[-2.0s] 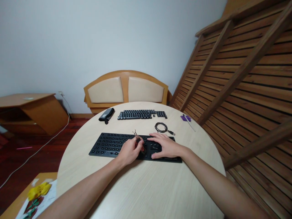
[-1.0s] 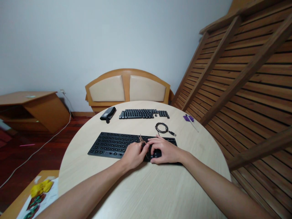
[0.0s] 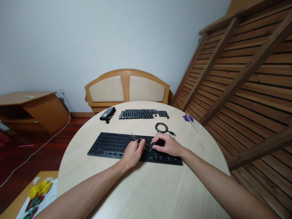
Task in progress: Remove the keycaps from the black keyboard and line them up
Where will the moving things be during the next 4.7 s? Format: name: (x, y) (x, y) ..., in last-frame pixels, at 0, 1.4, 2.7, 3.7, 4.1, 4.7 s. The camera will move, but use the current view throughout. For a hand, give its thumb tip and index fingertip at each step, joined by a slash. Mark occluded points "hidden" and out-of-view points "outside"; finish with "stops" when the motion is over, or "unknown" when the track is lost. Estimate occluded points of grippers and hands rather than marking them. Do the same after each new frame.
wire keycap puller: (141, 142) (143, 145) (142, 145) (144, 147) stops
black keycap: (152, 145) (154, 116) stops
left hand: (145, 139)/(142, 152) (147, 141)/(147, 149) (147, 143)/(147, 150) (147, 146)/(144, 154) (149, 148)/(146, 157) (149, 145)/(148, 155)
right hand: (153, 147)/(154, 144) (156, 118)/(156, 116) (156, 138)/(155, 134) (156, 162)/(157, 157) stops

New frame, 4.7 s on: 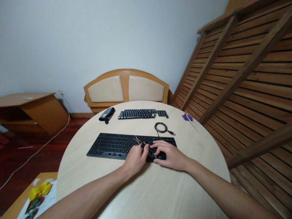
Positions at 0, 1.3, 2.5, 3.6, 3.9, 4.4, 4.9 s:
black keycap: hidden hidden (160, 119) (155, 115) stops
left hand: (148, 145)/(147, 155) (149, 146)/(148, 160) (149, 143)/(149, 154) (149, 144)/(149, 155) (149, 144)/(149, 155) (151, 146)/(151, 153) (148, 148)/(151, 151)
right hand: (156, 162)/(157, 159) (156, 161)/(158, 159) (160, 121)/(160, 119) (157, 118)/(156, 116) (158, 119)/(157, 115) (164, 164)/(158, 149) (161, 165)/(157, 155)

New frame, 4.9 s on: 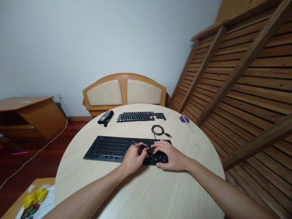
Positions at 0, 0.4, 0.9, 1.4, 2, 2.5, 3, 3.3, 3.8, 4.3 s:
black keycap: hidden hidden hidden hidden hidden hidden (154, 152) (159, 130) (156, 119) (156, 119)
left hand: (146, 149)/(149, 152) (148, 149)/(148, 159) (147, 151)/(150, 151) (148, 153)/(149, 154) (150, 154)/(150, 159) (150, 149)/(150, 156) (148, 145)/(148, 152) stops
right hand: (158, 166)/(154, 156) (159, 166)/(155, 158) (159, 165)/(155, 158) (157, 164)/(156, 159) (156, 164)/(155, 160) (156, 164)/(157, 162) (156, 156)/(156, 153) (159, 131)/(159, 130) (157, 121)/(157, 120) (157, 120)/(157, 118)

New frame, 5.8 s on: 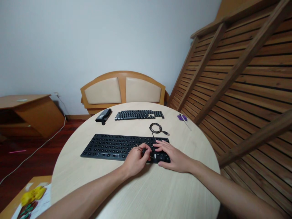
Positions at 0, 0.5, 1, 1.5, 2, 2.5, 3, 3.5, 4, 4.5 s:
wire keycap puller: (144, 151) (144, 152) (142, 149) (141, 146) (140, 147) (141, 147) (141, 148) (148, 154) (152, 155) (153, 155)
wide black keycap: hidden hidden (154, 157) (161, 122) (159, 118) stops
left hand: (150, 150)/(151, 153) (149, 151)/(150, 156) (148, 145)/(148, 151) (148, 143)/(148, 149) (146, 143)/(147, 149) (146, 143)/(148, 149) (148, 144)/(149, 149) (154, 153)/(155, 157) (159, 157)/(159, 164) (158, 156)/(159, 166)
right hand: (160, 165)/(156, 153) (155, 165)/(154, 161) (155, 162)/(154, 158) (160, 123)/(159, 122) (159, 119)/(158, 118) (157, 118)/(156, 117) (158, 118)/(157, 115) (164, 146)/(162, 146) (164, 164)/(161, 159) (163, 164)/(161, 160)

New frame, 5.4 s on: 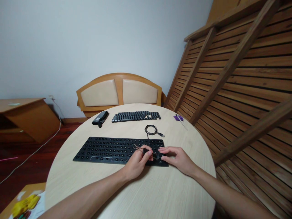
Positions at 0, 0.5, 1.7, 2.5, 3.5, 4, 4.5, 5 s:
black keyboard with cable: (123, 151) (123, 151) (123, 151) (123, 151) (123, 151) (123, 152) (123, 152) (129, 150)
wire keycap puller: (146, 151) (140, 148) (139, 147) (130, 139) (174, 121) stops
black keycap: (160, 156) (161, 121) (158, 118) hidden hidden hidden hidden hidden
left hand: (151, 151)/(152, 154) (145, 147)/(146, 149) (143, 146)/(146, 149) (134, 137)/(135, 138) (137, 150)/(138, 142) (137, 150)/(138, 141) (139, 150)/(139, 141) (144, 147)/(143, 140)
right hand: (161, 158)/(160, 155) (161, 123)/(161, 121) (159, 119)/(158, 118) (137, 146)/(134, 139) (175, 124)/(177, 123) (177, 125)/(178, 126) stops

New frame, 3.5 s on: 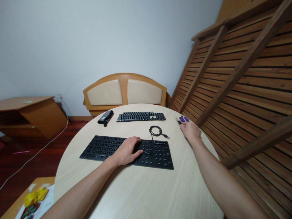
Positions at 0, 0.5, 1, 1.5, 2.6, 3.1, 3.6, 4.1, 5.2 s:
black keyboard with cable: (128, 151) (128, 152) (128, 152) (133, 151) (138, 149) (138, 146) stops
left hand: (142, 151)/(142, 143) (142, 151)/(142, 142) (143, 151)/(143, 141) (148, 148)/(147, 141) (150, 160)/(148, 141) (150, 155)/(149, 138) (149, 154)/(149, 140) stops
right hand: (180, 126)/(183, 125) (182, 126)/(183, 128) (181, 126)/(184, 128) (180, 126)/(183, 127) (160, 132)/(161, 133) (162, 129)/(162, 132) (163, 129)/(163, 132) (171, 121)/(170, 121) (180, 123)/(182, 123)

